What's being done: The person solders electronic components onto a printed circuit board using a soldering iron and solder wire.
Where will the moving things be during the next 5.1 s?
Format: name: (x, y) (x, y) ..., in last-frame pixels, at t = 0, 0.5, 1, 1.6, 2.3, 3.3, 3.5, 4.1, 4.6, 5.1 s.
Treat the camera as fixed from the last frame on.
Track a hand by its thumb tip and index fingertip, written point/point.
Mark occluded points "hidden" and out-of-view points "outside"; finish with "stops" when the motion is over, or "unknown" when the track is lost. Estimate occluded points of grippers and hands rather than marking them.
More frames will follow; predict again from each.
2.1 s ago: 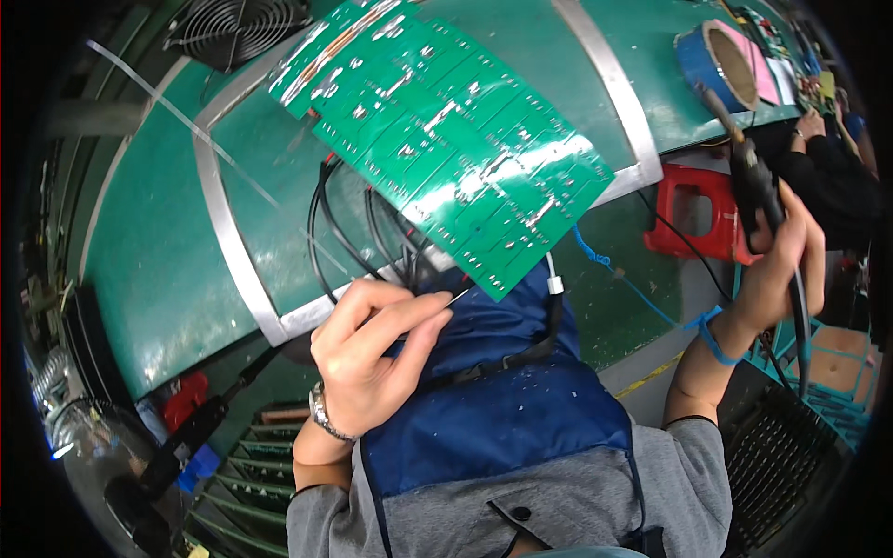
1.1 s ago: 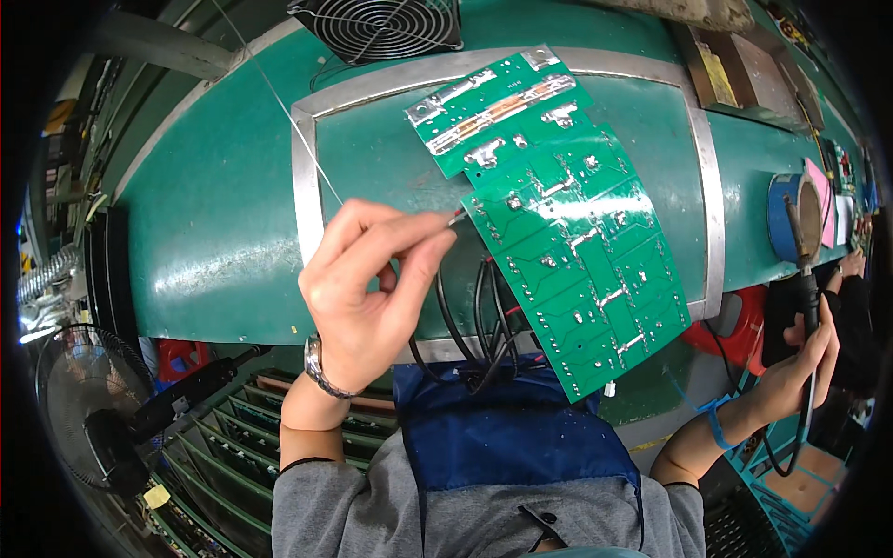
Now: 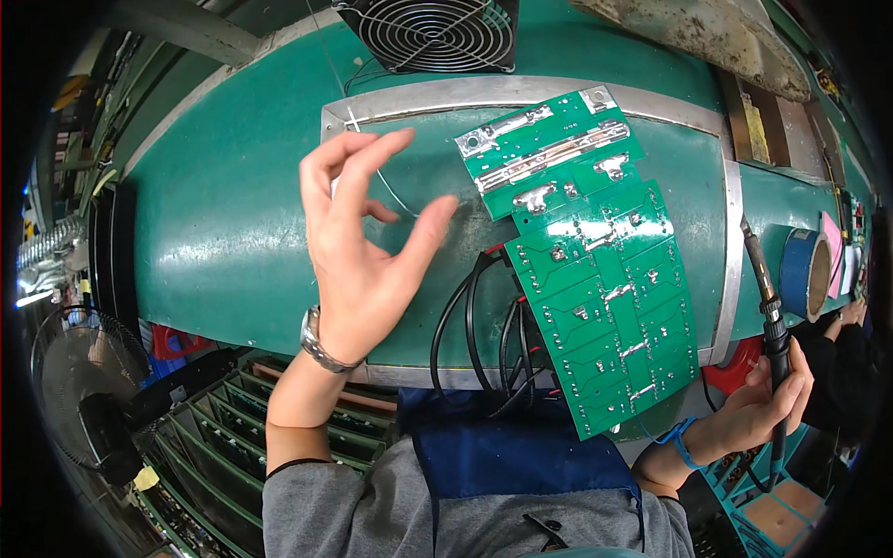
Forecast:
green circuit board with black cables: (593, 248) (599, 250) (592, 249) (591, 249) (546, 258) (535, 262) (539, 256) (543, 248) (551, 267) (562, 274)
soldering iron: (774, 328) (766, 334) (732, 330) (721, 331) (680, 362) (683, 381) (678, 386) (665, 389) (660, 378) (681, 367)
solder wire: (356, 128) (378, 170) stops
left hand: (437, 196)/(422, 152) (480, 149)/(483, 177) (475, 214)/(501, 211) (496, 218)/(530, 214) (464, 182)/(501, 187) (446, 178)/(488, 181) (446, 174)/(488, 177) (443, 173)/(484, 173) (445, 169)/(485, 168) (451, 188)/(490, 178)
right hand: (802, 378)/(793, 339) (795, 383)/(786, 341) (717, 378)/(736, 330) (698, 353)/(724, 327) (665, 410)/(680, 367) (673, 434)/(688, 385) (667, 437)/(684, 387) (621, 409)/(651, 402) (613, 396)/(645, 392) (630, 395)/(672, 377)

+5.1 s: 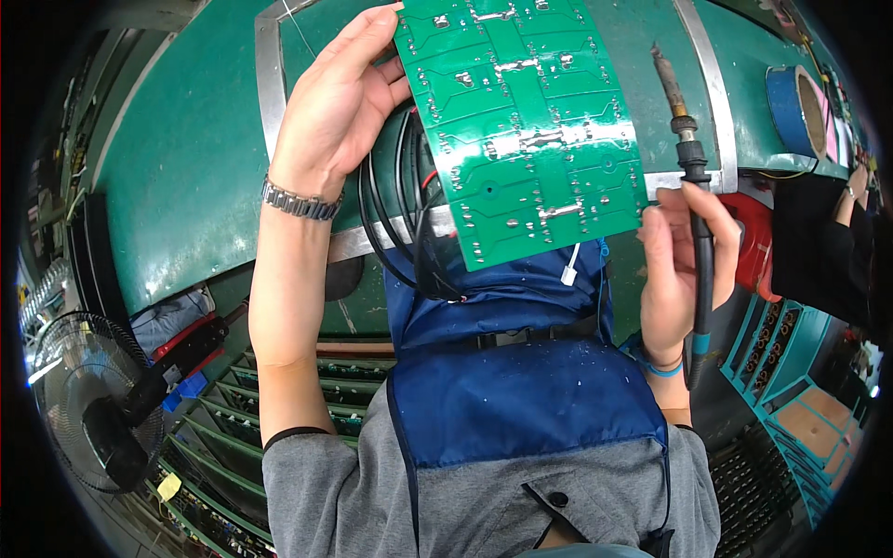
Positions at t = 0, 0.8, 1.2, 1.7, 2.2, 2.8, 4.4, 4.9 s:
soldering iron: (694, 170) (772, 246) (745, 281) (763, 247) (717, 212) (701, 193) (825, 178) (827, 175)
solder wire: (297, 28) (244, 44) (272, 90) (268, 70) (288, 76) (300, 76) (304, 51) (309, 31)
left hand: (376, 17)/(417, 9) (346, 104)/(355, 90) (422, 230)/(433, 211) (444, 201)/(456, 178) (456, 194)/(466, 163) (469, 203)/(476, 168) (483, 200)/(491, 168) (498, 199)/(505, 165)
right hand: (645, 220)/(688, 183) (825, 301)/(796, 242) (822, 307)/(779, 273) (820, 276)/(786, 239) (815, 210)/(755, 200) (794, 168)/(736, 177) (856, 222)/(852, 196) (840, 189)/(835, 173)

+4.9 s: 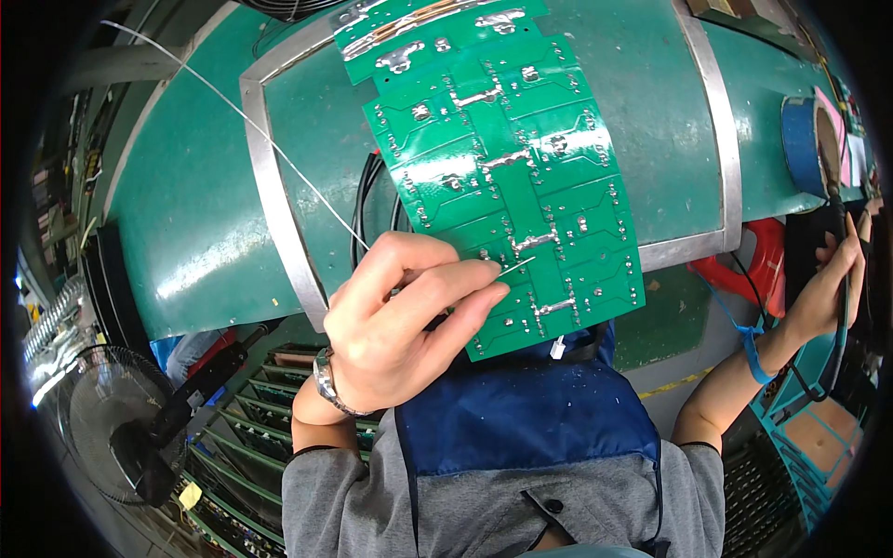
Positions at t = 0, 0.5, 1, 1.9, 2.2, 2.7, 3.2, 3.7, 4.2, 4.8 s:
soldering iron: (837, 220) (841, 224) (774, 242) (673, 217) (674, 219) (717, 234) (761, 231) (839, 215) (834, 237) (744, 268)
solder wire: (276, 146) (262, 155) (239, 148) (253, 155) (256, 152) (247, 149) (245, 133) (245, 126) (226, 155) (201, 191)
left hand: (482, 292)/(485, 268) (464, 278)/(464, 259) (428, 223)/(420, 199) (437, 222)/(431, 198) (441, 221)/(440, 198) (429, 222)/(418, 196) (419, 215)/(414, 195) (411, 194)/(402, 179) (394, 203)/(383, 195) (355, 228)/(351, 221)
right hand: (848, 238)/(845, 217) (864, 273)/(855, 241) (799, 267)/(858, 256) (788, 185)/(717, 194) (793, 184)/(714, 191) (824, 238)/(752, 219) (837, 252)/(793, 218) (857, 250)/(851, 227) (849, 265)/(845, 239) (769, 329)/(768, 255)

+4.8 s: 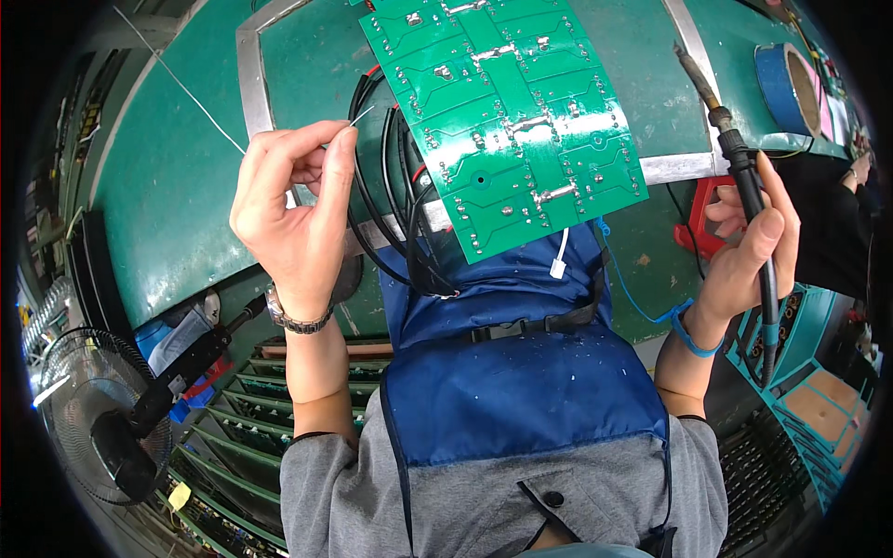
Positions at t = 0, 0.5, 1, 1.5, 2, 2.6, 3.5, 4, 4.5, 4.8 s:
green circuit board with black cables: (502, 73) (496, 72) (500, 65) (426, 51) (498, 136) (510, 166) (476, 51) (415, 29) stops
soldering iron: (739, 165) (687, 147) (667, 138) (745, 152) (773, 101) (730, 120) (768, 136) (687, 48) (662, 15) (664, 16)
solder wire: (195, 100) (203, 82) (203, 82) (203, 82) (203, 82) (203, 82) hidden hidden hidden hidden
left hand: (344, 138)/(340, 129) (332, 79)/(372, 58) (417, 54)/(441, 54) outside (536, 215)/(551, 130) (520, 261)/(553, 214) (436, 86)/(417, 31) outside stops
right hand: (778, 215)/(760, 157) (681, 192)/(685, 147) (649, 175)/(664, 136) (738, 189)/(742, 154) (716, 152)/(768, 108) (645, 187)/(724, 123) (786, 230)/(776, 155) (727, 80)/(702, 42) (702, 46)/(679, 11) (702, 44)/(675, 11)

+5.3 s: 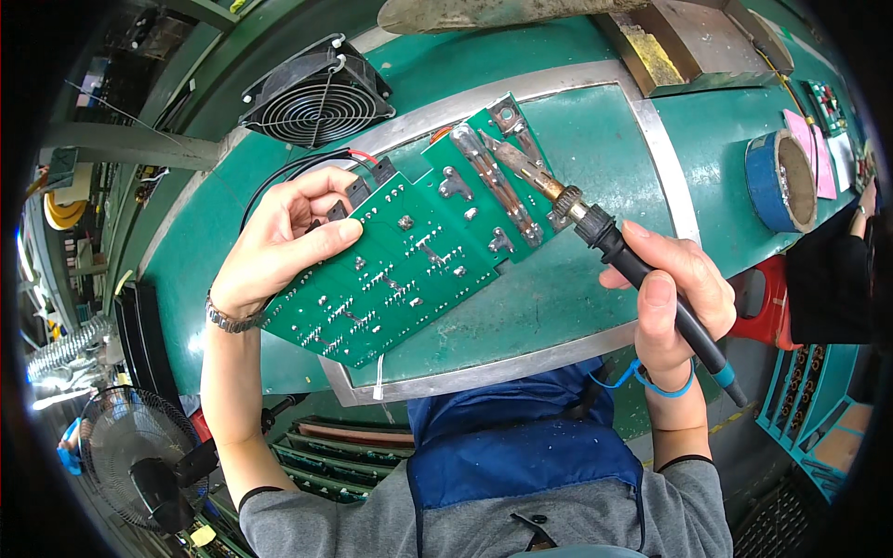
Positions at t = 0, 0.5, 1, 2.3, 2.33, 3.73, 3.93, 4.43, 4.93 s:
green circuit board with black cables: (416, 240) (419, 244) (420, 243) (419, 243) (419, 242) (408, 239) (414, 246) (423, 271) (440, 287)
soldering iron: (608, 240) (631, 252) (627, 239) (630, 248) (630, 246) (807, 263) (812, 278) (825, 228) (741, 76)
left hand: (360, 228)/(368, 208) (364, 235)/(371, 209) (366, 233)/(370, 212) (364, 234)/(370, 211) (364, 233)/(369, 211) (355, 207)/(359, 199) (361, 218)/(365, 206) (382, 254)/(381, 227) (368, 246)/(379, 249)
right hand: (635, 274)/(626, 226) (690, 276)/(654, 226) (685, 262)/(651, 212) (651, 268)/(646, 224) (650, 268)/(645, 224) (809, 266)/(810, 253) (813, 273)/(813, 257) (820, 213)/(812, 192) (764, 86)/(731, 72)

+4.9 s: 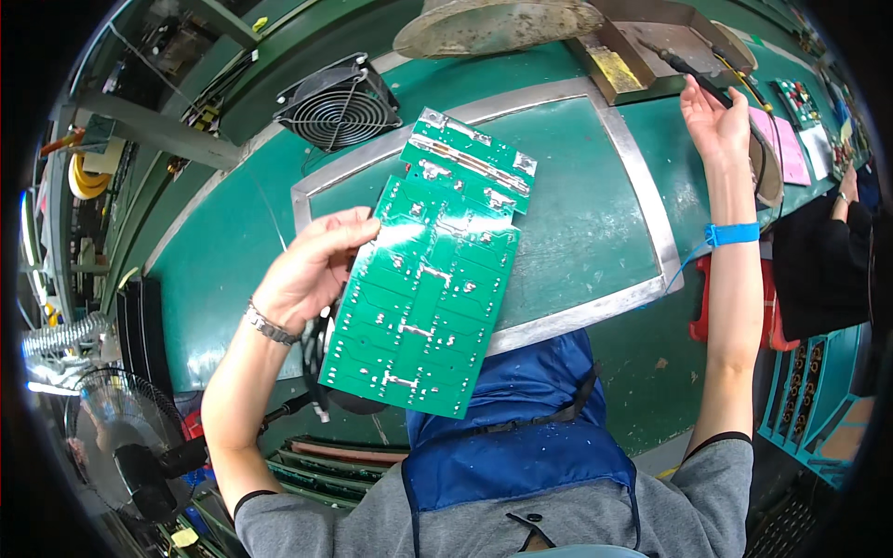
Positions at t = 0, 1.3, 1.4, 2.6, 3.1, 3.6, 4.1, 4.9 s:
soldering iron: (694, 75) (666, 63) stops
circuit board with two coils and yellow transformers: hidden (176, 155) (176, 155) (217, 111) (239, 109) (203, 153) (182, 242) (217, 328)
left hand: (376, 219)/(385, 226) (213, 225)/(226, 219) (208, 222)/(221, 218) (182, 147)/(184, 141) (204, 142)/(212, 126) (187, 174)/(188, 157) (187, 248)/(179, 241) (247, 374)/(241, 361)
right hand: (723, 85)/(693, 78) (519, 307)/(520, 319) (520, 308)/(524, 322) (631, 282)/(606, 308) (652, 279)/(630, 300) (610, 272)/(594, 295) (599, 255)/(577, 274) (590, 234)/(565, 249)

